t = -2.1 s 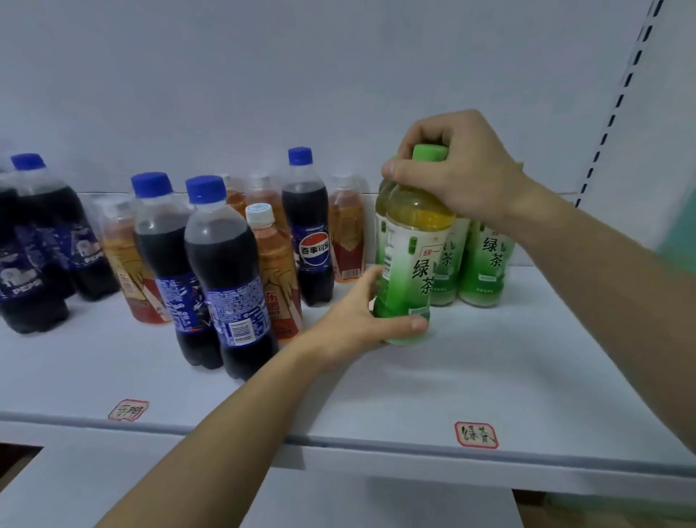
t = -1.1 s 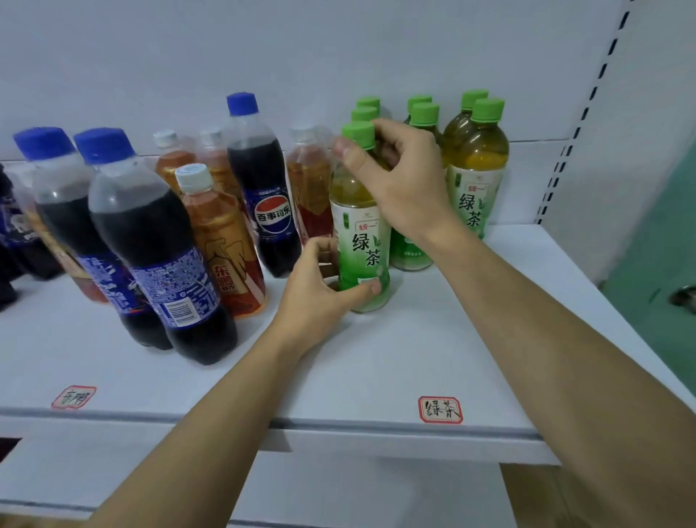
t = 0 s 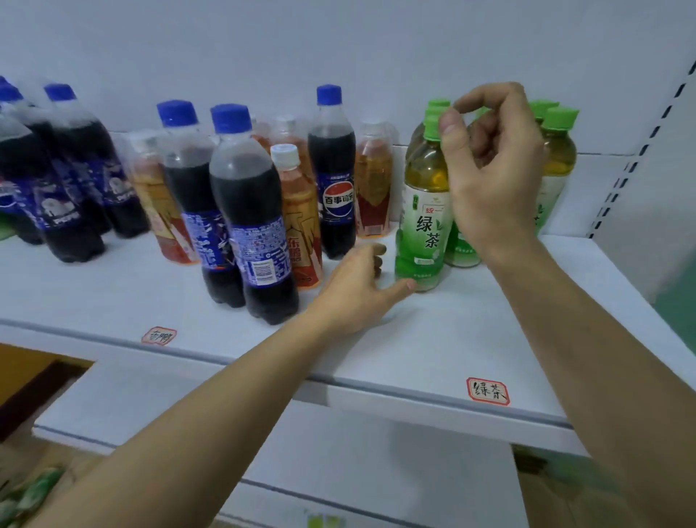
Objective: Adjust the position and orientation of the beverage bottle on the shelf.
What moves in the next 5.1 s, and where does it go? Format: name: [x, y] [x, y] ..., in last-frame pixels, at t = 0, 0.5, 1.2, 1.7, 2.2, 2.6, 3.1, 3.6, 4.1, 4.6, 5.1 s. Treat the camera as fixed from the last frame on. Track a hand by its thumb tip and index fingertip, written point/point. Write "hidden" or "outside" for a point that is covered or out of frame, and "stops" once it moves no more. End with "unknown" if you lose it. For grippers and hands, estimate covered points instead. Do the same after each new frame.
green tea bottle: hidden outside outside outside outside [82, 190] [415, 242] [525, 211] [491, 212] [490, 208] [488, 196]
left hand: [416, 281]/[386, 245] [160, 323]/[168, 321] outside outside outside [34, 267]/outside [319, 339]/[338, 272] [507, 269]/[476, 259] [484, 293]/[489, 295] [474, 300]/[484, 298] [309, 364]/[317, 336]
right hand: [451, 109]/[459, 110] [86, 251]/[80, 245] outside outside outside outside [375, 69]/[395, 108] [510, 126]/[520, 137] [489, 132]/[493, 144] [483, 130]/[497, 114] [289, 208]/[294, 167]

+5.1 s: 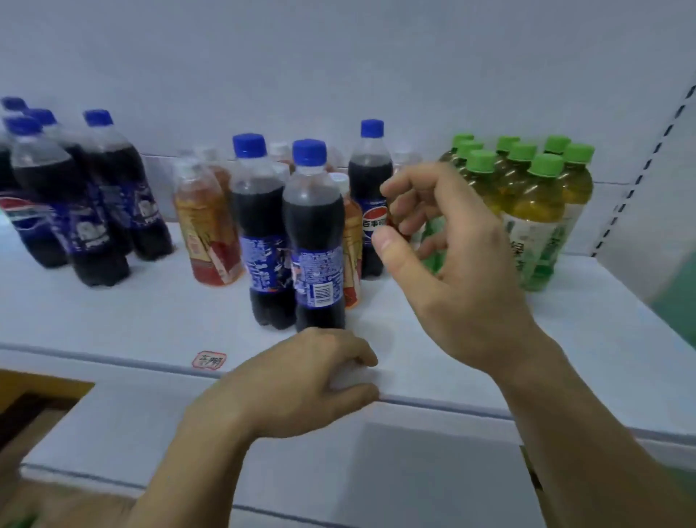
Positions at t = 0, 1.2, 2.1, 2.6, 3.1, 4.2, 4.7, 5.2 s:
green tea bottle: [478, 191] [478, 191] [478, 191] [478, 191] [478, 191] [478, 191] [469, 229] [463, 226]
green tea bottle: hidden outside [12, 279] [330, 294] [651, 309] [594, 242] [585, 241] [581, 236]
left hand: [379, 383]/[377, 355] outside outside [220, 304]/[228, 246] [612, 415]/[565, 300] [470, 243]/[437, 251] [490, 278]/[445, 223] [487, 301]/[432, 232]
right hand: [384, 235]/[391, 199] outside [79, 228]/[66, 242] [202, 421]/[216, 446] outside [605, 153]/[596, 160] [577, 261]/[604, 198] [615, 234]/[690, 173]

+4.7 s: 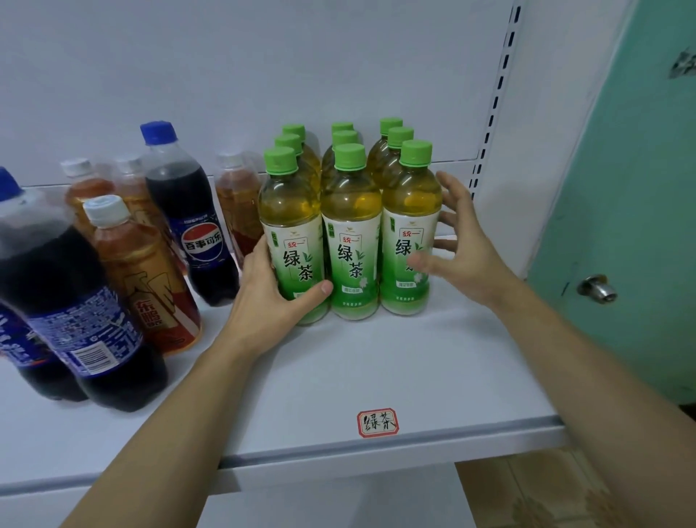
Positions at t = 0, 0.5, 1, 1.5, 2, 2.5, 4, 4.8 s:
green tea bottle: [294, 236] [294, 232] [224, 263] stops
Pepsi bottle: [71, 305] [71, 305] [71, 305] [100, 292] [5, 311] outside outside outside
Pepsi bottle: [22, 343] [22, 343] [22, 343] [22, 343] [22, 343] [22, 343] [18, 272] outside
left hand: [329, 286]/[284, 229] [334, 310]/[277, 239] [205, 393]/[216, 353] outside outside outside [88, 357]/[37, 305] outside
right hand: [404, 254]/[431, 180] [427, 222]/[486, 147] [148, 244]/[155, 157] outside/[9, 170] outside outside outside outside

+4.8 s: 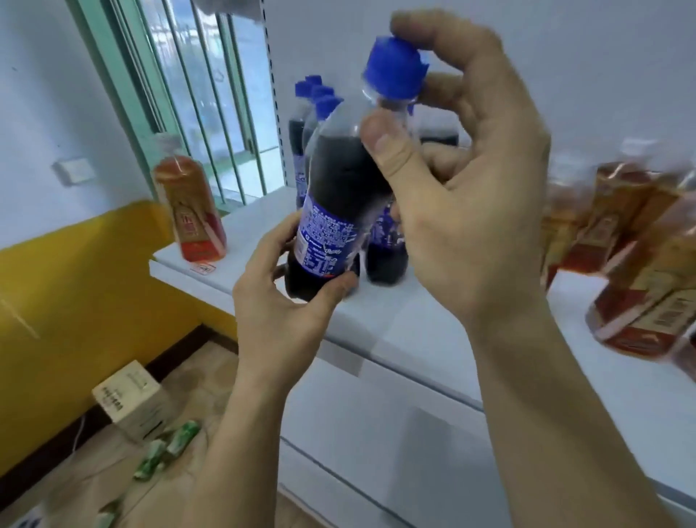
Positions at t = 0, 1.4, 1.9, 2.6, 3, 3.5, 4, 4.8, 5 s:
Pepsi bottle: [346, 180] [341, 201] stops
Pepsi bottle: outside outside outside outside outside [505, 214] [394, 217] stops
left hand: [351, 275]/[306, 214] [408, 302]/[413, 304] [644, 356]/[647, 334] outside outside [486, 325]/[443, 255] [400, 304]/[364, 262] [592, 311]/[588, 309] [599, 344]/[596, 343]
right hand: [383, 116]/[413, 50] [493, 255]/[496, 236] outside outside unknown

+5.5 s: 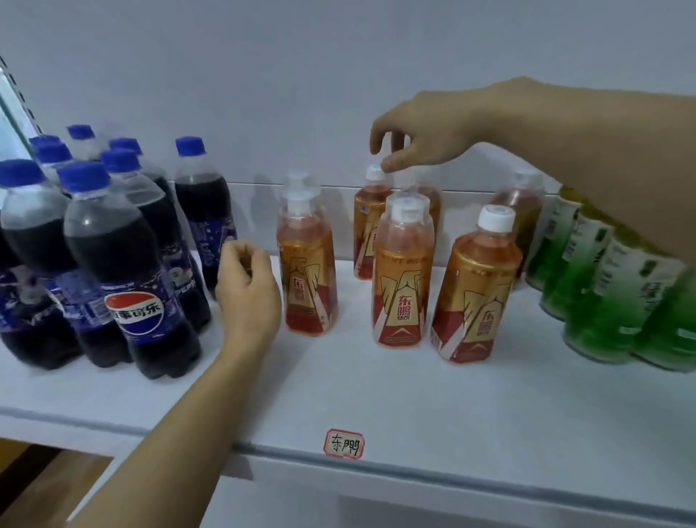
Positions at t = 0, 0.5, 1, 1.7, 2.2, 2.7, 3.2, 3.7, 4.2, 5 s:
orange energy drink bottle: [520, 218] [520, 218] [520, 218] [520, 218] [518, 220] [458, 216] [453, 233] stops
orange energy drink bottle: [402, 272] [402, 272] [402, 272] [402, 272] [402, 272] [402, 272] [401, 274] [411, 250] stops
orange energy drink bottle: [306, 265] [306, 265] [306, 265] [306, 265] [306, 265] [306, 265] [306, 265] [306, 265] [307, 263] [363, 243]
left hand: [259, 252]/[266, 262] [260, 259]/[284, 282] [268, 257]/[295, 276] [267, 261]/[297, 277] [268, 262]/[296, 279] [268, 261]/[297, 278] [270, 260]/[298, 279] [270, 260]/[299, 276] [277, 257]/[291, 286] [312, 284]/[314, 296]
right hand: [380, 168]/[374, 153] [356, 191]/[359, 187] [362, 180]/[362, 163] [405, 204]/[401, 168] [490, 191]/[509, 183] [448, 197]/[446, 180] [379, 234]/[368, 220] [401, 230]/[387, 202] [278, 187]/[291, 171] [354, 231]/[346, 194]

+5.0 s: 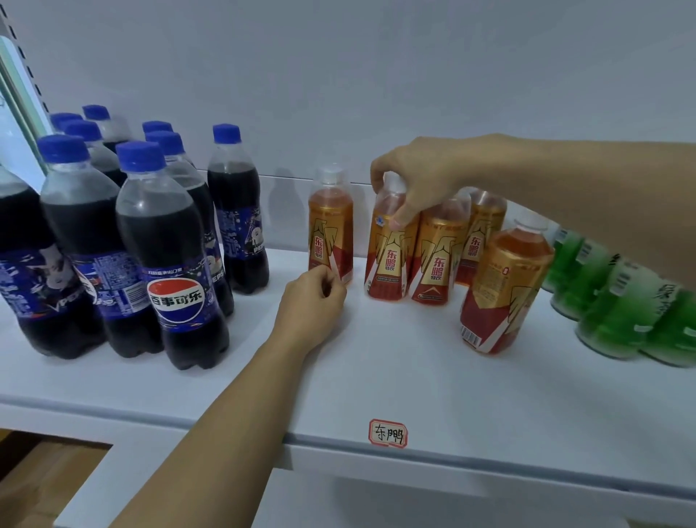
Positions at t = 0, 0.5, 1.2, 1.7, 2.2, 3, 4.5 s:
orange energy drink bottle: [506, 285] [506, 285] [518, 262] [503, 250] [515, 264] [515, 264] hidden
orange energy drink bottle: [331, 226] [331, 226] [331, 226] [331, 226] [331, 233] [384, 261] hidden
left hand: [338, 278]/[340, 290] [357, 301]/[352, 310] [400, 322]/[398, 323] [397, 321]/[395, 324] [315, 278]/[312, 285] [299, 280]/[305, 287] outside
right hand: [386, 227]/[377, 190] [409, 204]/[432, 190] [512, 259]/[498, 219] [476, 242]/[477, 205] [313, 177]/[319, 161] [363, 201]/[359, 200] outside

